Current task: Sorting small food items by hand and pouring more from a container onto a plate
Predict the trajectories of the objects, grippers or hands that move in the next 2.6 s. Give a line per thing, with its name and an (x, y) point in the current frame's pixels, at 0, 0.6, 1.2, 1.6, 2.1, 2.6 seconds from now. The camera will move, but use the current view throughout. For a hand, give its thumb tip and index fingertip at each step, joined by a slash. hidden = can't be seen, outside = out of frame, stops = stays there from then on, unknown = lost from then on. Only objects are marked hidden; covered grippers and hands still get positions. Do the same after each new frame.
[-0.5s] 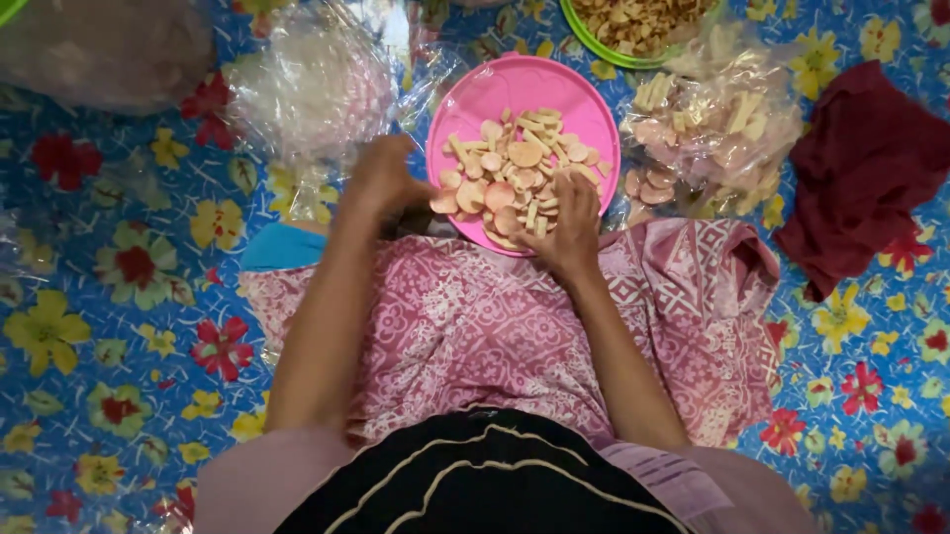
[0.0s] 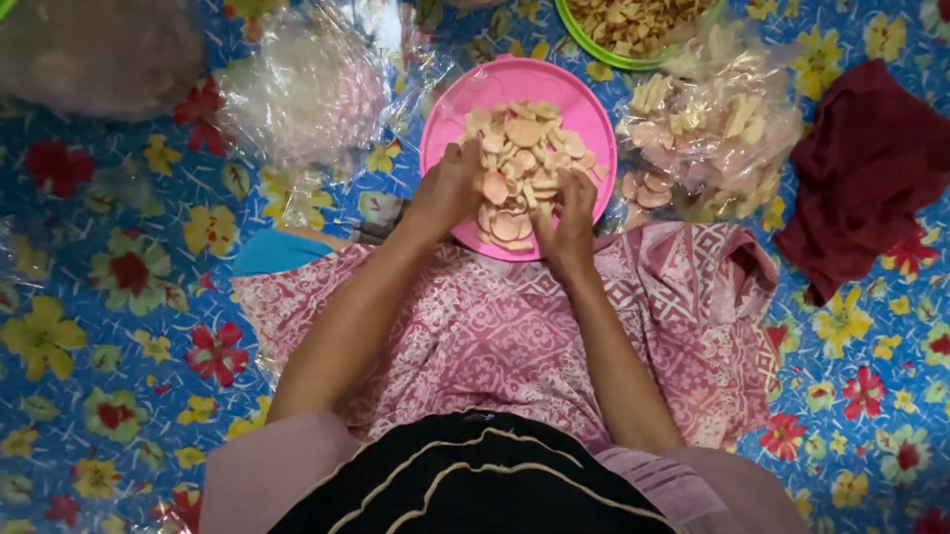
small clear plastic bag: hidden hidden hidden hidden (296, 69) (461, 130)
left hand: (478, 192)/(475, 157) (329, 121)/(300, 90) (317, 98)/(317, 87) (316, 96)/(314, 87) (266, 48)/(270, 50) (417, 111)/(414, 119)
right hand: (533, 212)/(557, 168) (564, 200)/(577, 174) (564, 200)/(575, 177) (562, 199)/(568, 180) (562, 198)/(570, 179) (553, 197)/(555, 182)

